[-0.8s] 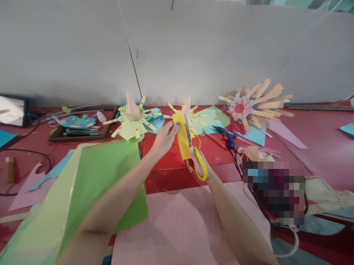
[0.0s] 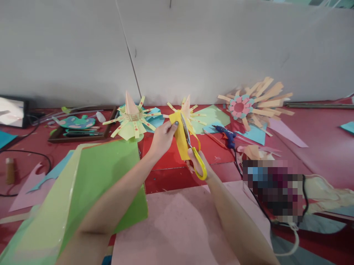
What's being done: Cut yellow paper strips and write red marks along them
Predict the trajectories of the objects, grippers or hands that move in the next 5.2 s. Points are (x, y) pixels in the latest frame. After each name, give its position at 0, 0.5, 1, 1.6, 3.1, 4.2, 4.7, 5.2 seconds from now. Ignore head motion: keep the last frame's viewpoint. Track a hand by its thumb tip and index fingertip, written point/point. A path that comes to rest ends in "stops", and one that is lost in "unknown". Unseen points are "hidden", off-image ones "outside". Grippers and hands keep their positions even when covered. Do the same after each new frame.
yellow-handled scissors: (191, 145) (192, 145) (192, 145) (193, 144) (191, 144) (220, 142) (223, 142) (226, 143)
yellow paper strip: (180, 137) (182, 139) (182, 139) (184, 141) (182, 140) (184, 155) (180, 148) (180, 148)
yellow paper sheet with scalloped cutout: hidden (190, 124) (191, 125) (194, 126) (195, 128) (193, 135) (193, 135) (189, 134)
left hand: (178, 122)/(174, 132) (179, 123)/(175, 133) (178, 125)/(176, 134) (181, 126)/(177, 136) (177, 124)/(175, 133) (188, 147)/(190, 144) (194, 160)/(197, 158) (196, 155)/(196, 146)
right hand: (188, 148)/(189, 161) (191, 148)/(184, 160) (189, 148)/(186, 161) (190, 147)/(188, 163) (188, 142)/(186, 156) (213, 135)/(208, 147) unknown

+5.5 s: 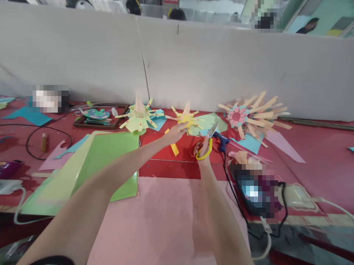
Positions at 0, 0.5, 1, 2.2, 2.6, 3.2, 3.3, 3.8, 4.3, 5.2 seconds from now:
yellow-handled scissors: (207, 140) (202, 139) (203, 139) (181, 126) stops
yellow paper strip: (173, 146) (173, 146) (173, 146) (173, 146) (173, 146) (174, 144) (174, 144) (172, 151) (173, 153) (173, 154)
yellow paper sheet with scalloped cutout: (188, 123) (156, 127) (105, 146) stops
red marker pen: hidden hidden hidden hidden hidden (180, 145) (179, 146) (182, 150) (191, 148) (188, 149)
left hand: (185, 128)/(190, 122) (144, 129)/(144, 119) (114, 142)/(113, 132) (162, 152)/(165, 145) (162, 152)/(165, 145) (162, 152)/(166, 145) (162, 152)/(166, 145) (157, 148)/(159, 142) (156, 146)/(161, 141) (163, 156)/(162, 151)
right hand: (209, 135)/(199, 139) (199, 135)/(195, 144) (199, 136)/(195, 145) (188, 123)/(189, 119) (199, 137)/(202, 136) (178, 153)/(180, 148) (175, 155)/(178, 150) (184, 158)/(180, 150) (188, 150)/(189, 147) (184, 155)/(186, 148)

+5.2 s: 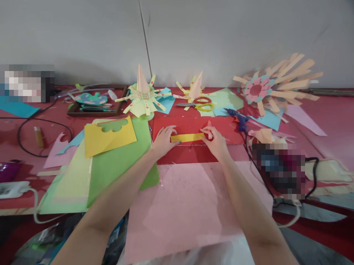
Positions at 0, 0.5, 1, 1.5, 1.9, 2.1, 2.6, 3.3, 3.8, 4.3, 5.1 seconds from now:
yellow paper strip: (188, 138) (188, 138) (190, 135) (190, 134) (188, 134) (186, 136) (188, 136) (191, 133) stops
red marker pen: (210, 130) (210, 129) (212, 129) (212, 131) (206, 132) (200, 132) (202, 131) (208, 128) (212, 127) stops
left hand: (179, 141)/(176, 136) (175, 138)/(177, 135) (174, 136)/(177, 134) (174, 134)/(177, 133) (176, 134)/(178, 131) (178, 137)/(181, 132) (174, 136)/(181, 135) stops
right hand: (202, 137)/(203, 130) (201, 137)/(203, 130) (202, 135)/(206, 130) (203, 136)/(205, 130) (199, 136)/(198, 134) (197, 138)/(194, 137) (198, 137)/(194, 137) (201, 134)/(200, 132) (204, 131)/(205, 128) (206, 131)/(207, 127) (207, 132)/(206, 127)

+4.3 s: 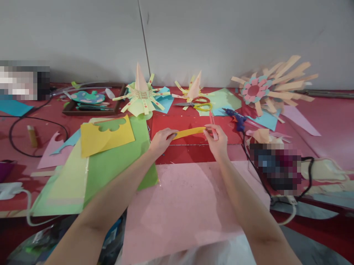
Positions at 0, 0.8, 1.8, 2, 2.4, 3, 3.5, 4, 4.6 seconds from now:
yellow paper strip: (190, 132) (189, 132) (191, 129) (190, 126) (193, 134) (195, 141) (183, 152) (185, 141) (181, 134)
red marker pen: (213, 126) (213, 126) (216, 125) (213, 127) (213, 124) (213, 126) (195, 131) stops
left hand: (174, 134)/(179, 132) (175, 133)/(177, 135) (176, 134)/(180, 131) (175, 132)/(179, 139) (181, 142)/(183, 146) (182, 140)/(186, 143) (182, 142)/(182, 142) (180, 135)/(179, 134) (169, 126)/(166, 125)
right hand: (205, 130)/(206, 127) (206, 132)/(205, 127) (208, 129)/(211, 124) (203, 131)/(209, 125) (204, 132)/(209, 126) (205, 133)/(210, 127) (188, 143)/(191, 134) (186, 144)/(191, 135) (189, 142)/(191, 135)

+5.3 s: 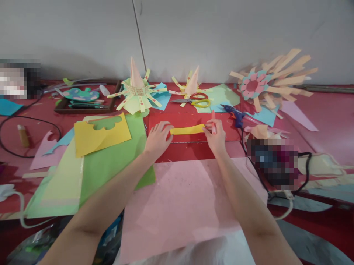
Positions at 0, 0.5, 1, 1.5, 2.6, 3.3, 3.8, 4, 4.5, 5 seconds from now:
yellow paper strip: (188, 130) (190, 128) (189, 128) (189, 128) (189, 130) (189, 132) (186, 134) (187, 137) (181, 142) (179, 133)
red marker pen: (213, 123) (216, 124) (212, 126) (222, 129) (211, 137) (202, 138) (200, 140) (200, 140) (196, 144) (204, 138)
left hand: (172, 136)/(175, 129) (183, 148)/(184, 135) (183, 148)/(181, 133) (184, 145)/(183, 134) (176, 139)/(179, 134) (187, 148)/(183, 150) (184, 149)/(184, 152) (185, 148)/(183, 151) (173, 132)/(172, 125) (166, 130)/(165, 121)
right hand: (203, 128)/(208, 123) (219, 121)/(210, 123) (213, 122)/(206, 124) (216, 122)/(213, 122) (204, 127)/(202, 128) (190, 135)/(196, 134) (188, 136)/(194, 137) (188, 136)/(194, 136) (183, 144)/(187, 141) (190, 136)/(198, 133)

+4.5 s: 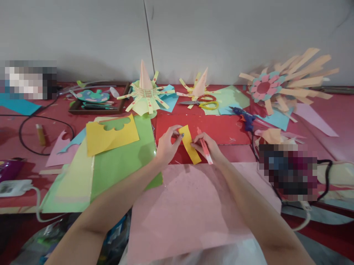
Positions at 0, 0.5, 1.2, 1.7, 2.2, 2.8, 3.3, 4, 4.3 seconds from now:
yellow paper strip: (189, 144) (187, 134) (192, 137) (196, 138) (198, 136) (197, 135) (196, 133) stops
red marker pen: (205, 146) (213, 140) (217, 138) (218, 137) (218, 133) (219, 131) stops
left hand: (182, 134)/(181, 127) (175, 131)/(174, 122) (177, 136)/(179, 132) (185, 146)/(192, 142) (186, 146)/(188, 137) (183, 150)/(186, 140) (185, 152)/(187, 141) (186, 151)/(184, 137) (188, 151)/(188, 138)
right hand: (191, 146)/(195, 143) (199, 138)/(207, 135) (203, 135)/(211, 133) (206, 133)/(213, 133) (209, 131)/(216, 129) (210, 129)/(215, 127) stops

